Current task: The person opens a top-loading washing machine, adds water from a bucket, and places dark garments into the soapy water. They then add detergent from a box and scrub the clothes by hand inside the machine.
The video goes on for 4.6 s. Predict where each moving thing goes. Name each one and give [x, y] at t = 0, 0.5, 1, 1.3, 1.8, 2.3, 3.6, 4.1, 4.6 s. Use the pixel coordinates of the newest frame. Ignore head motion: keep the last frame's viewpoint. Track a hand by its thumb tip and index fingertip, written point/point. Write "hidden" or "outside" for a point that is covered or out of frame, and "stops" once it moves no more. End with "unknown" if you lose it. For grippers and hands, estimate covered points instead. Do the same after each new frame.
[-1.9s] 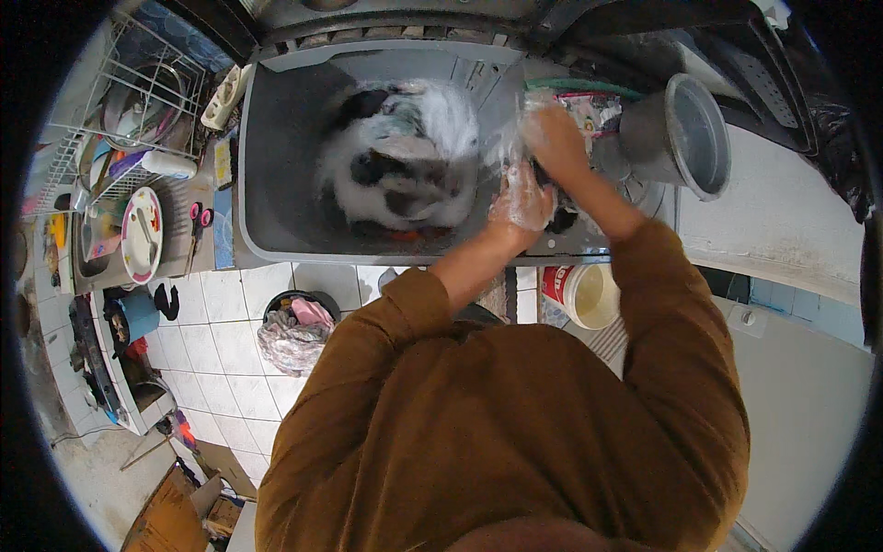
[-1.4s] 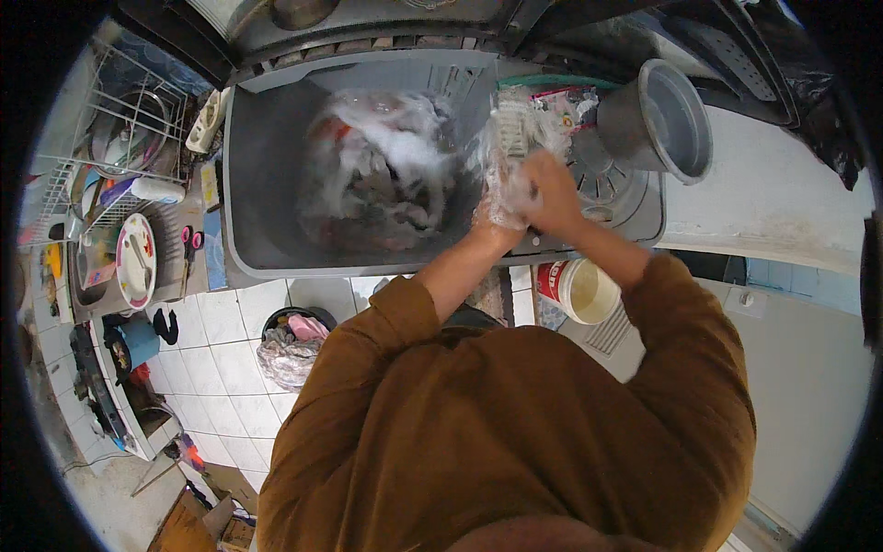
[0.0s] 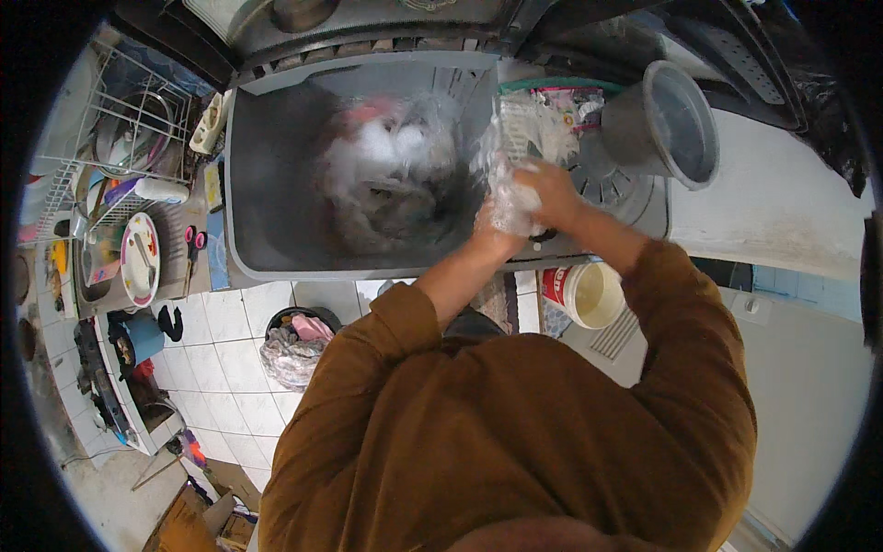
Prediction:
dark soapy sock: [524, 190] [533, 191] [533, 183] [532, 187] [380, 139] hidden hidden hidden hidden
left hand: [529, 209]/[508, 165] [529, 195]/[505, 152] [531, 195]/[504, 155] [522, 205]/[492, 166] [266, 221]/[254, 203] [272, 232]/[264, 212] [268, 234]/[266, 219] stops
right hand: [512, 205]/[506, 176] [494, 152]/[483, 125] [482, 121]/[489, 99] [529, 165]/[535, 138] [389, 129]/[367, 115] [404, 199]/[410, 197] [428, 145]/[430, 141] [426, 166]/[428, 158] [401, 159]/[405, 150]

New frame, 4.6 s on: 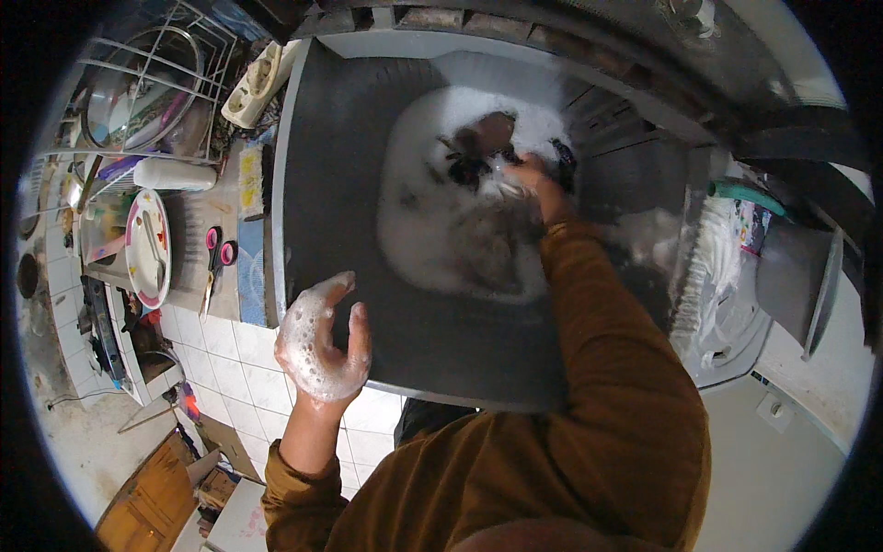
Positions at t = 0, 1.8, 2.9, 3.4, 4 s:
black sock: hidden [565, 296] [649, 284] hidden hidden
black sock with gray patches: hidden [662, 331] [686, 310] [682, 307] [655, 305]
left hand: [351, 302]/[348, 283] [609, 218]/[555, 205] [665, 261]/[659, 236] [527, 227]/[536, 206] [453, 172]/[454, 151]
right hand: [501, 170]/[506, 157] [697, 314]/[690, 277] [721, 300]/[714, 276] [721, 297]/[716, 290] [688, 308]/[685, 307]

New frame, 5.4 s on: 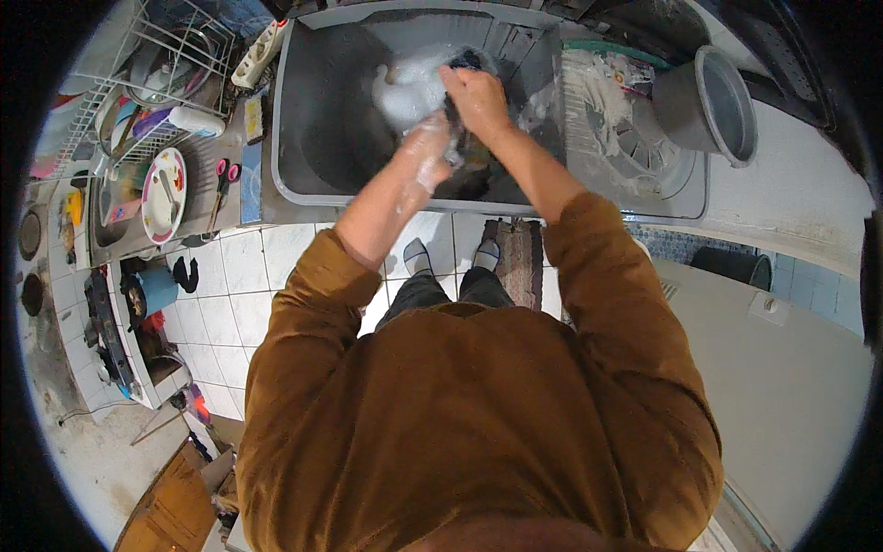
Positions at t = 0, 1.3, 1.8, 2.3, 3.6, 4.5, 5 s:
black sock with gray patches: [453, 121] [444, 107] [421, 142] hidden [398, 57] [388, 84] [390, 95]
left hand: [442, 103]/[462, 113] [431, 98]/[466, 102] [405, 110]/[417, 114] [417, 90]/[432, 91] [322, 77]/[323, 63] [377, 63]/[390, 67] [383, 78]/[405, 84]
right hand: [442, 78]/[444, 87] [435, 92]/[446, 89] [391, 116]/[393, 107] [391, 101]/[402, 97] [501, 39]/[489, 35] [396, 68]/[398, 76] [358, 90]/[373, 90]

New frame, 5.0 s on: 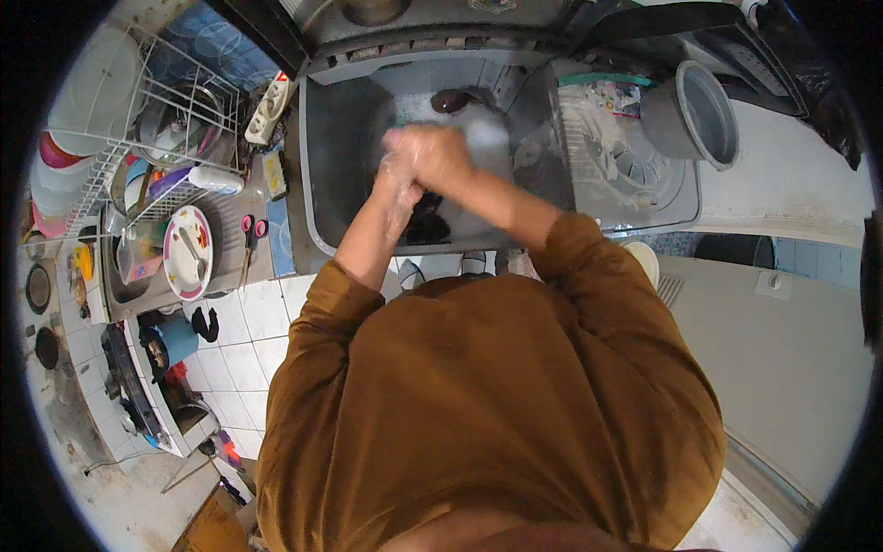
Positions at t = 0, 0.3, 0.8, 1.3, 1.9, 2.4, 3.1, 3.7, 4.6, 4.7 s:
black sock with gray patches: [416, 148] [416, 152] [428, 162] [447, 166] [466, 170] [426, 154] [431, 148] [434, 156] [438, 168] [438, 164]
left hand: [407, 131]/[426, 135] [414, 136]/[429, 143] [424, 150]/[438, 159] [419, 126]/[431, 130] [447, 151]/[467, 155] [420, 152]/[443, 155] [417, 141]/[433, 146] [417, 144]/[441, 140] [429, 147]/[445, 151] [404, 161]/[418, 161]
right hand: [389, 147]/[399, 144] [408, 120]/[416, 129] [411, 127]/[419, 135] [422, 117]/[432, 129] [441, 138]/[460, 143] [412, 183]/[423, 178] [403, 192]/[399, 183] [396, 171]/[409, 164] [419, 142]/[430, 145] [399, 175]/[406, 171]

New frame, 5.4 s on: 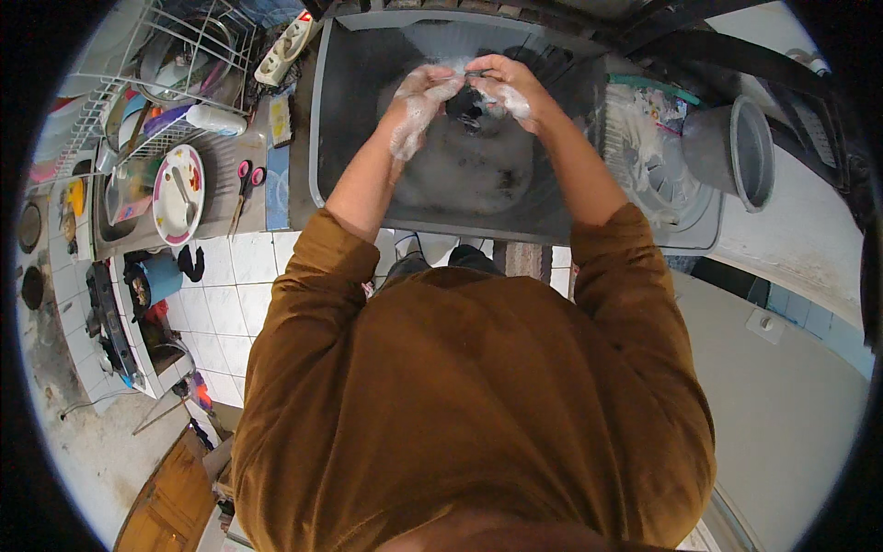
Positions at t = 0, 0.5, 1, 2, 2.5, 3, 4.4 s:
black sock with gray patches: [468, 102] [488, 145] [476, 141] [449, 131] [465, 146] [449, 152] [467, 142]
left hand: [458, 78]/[448, 73] [477, 125]/[497, 128] [433, 112]/[451, 110] [438, 127]/[453, 125] [448, 120]/[467, 121] [440, 112]/[458, 116] [460, 126]/[478, 119]
right hand: [473, 73]/[471, 70] [466, 104]/[474, 115] [417, 139]/[408, 132] [428, 141]/[428, 138] [452, 97]/[453, 113] [429, 119]/[445, 123] [452, 105]/[463, 118]

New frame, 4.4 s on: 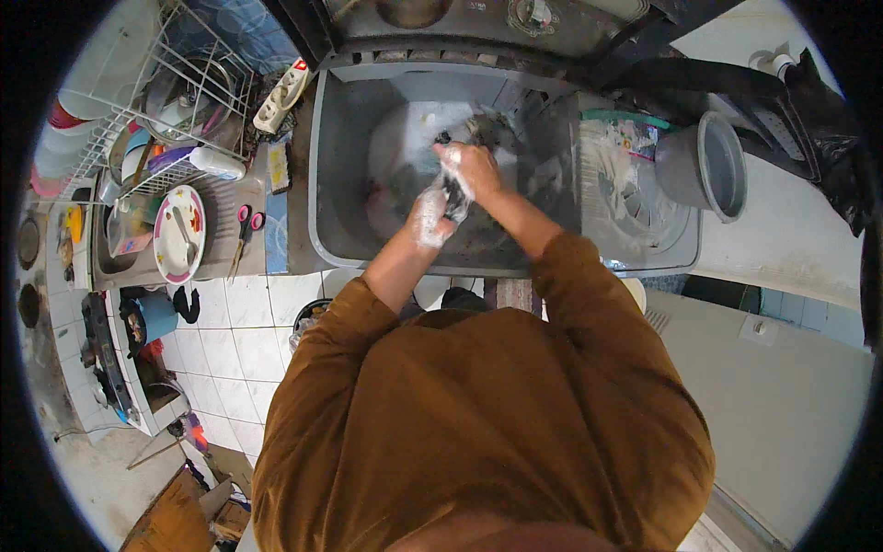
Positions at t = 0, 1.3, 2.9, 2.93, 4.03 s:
black sock with gray patches: [453, 186] hidden [477, 177] [464, 192] hidden
right hand: [436, 151]/[448, 164] [423, 196]/[427, 196] [470, 176]/[474, 162] [462, 184]/[467, 171] [432, 182]/[433, 185]

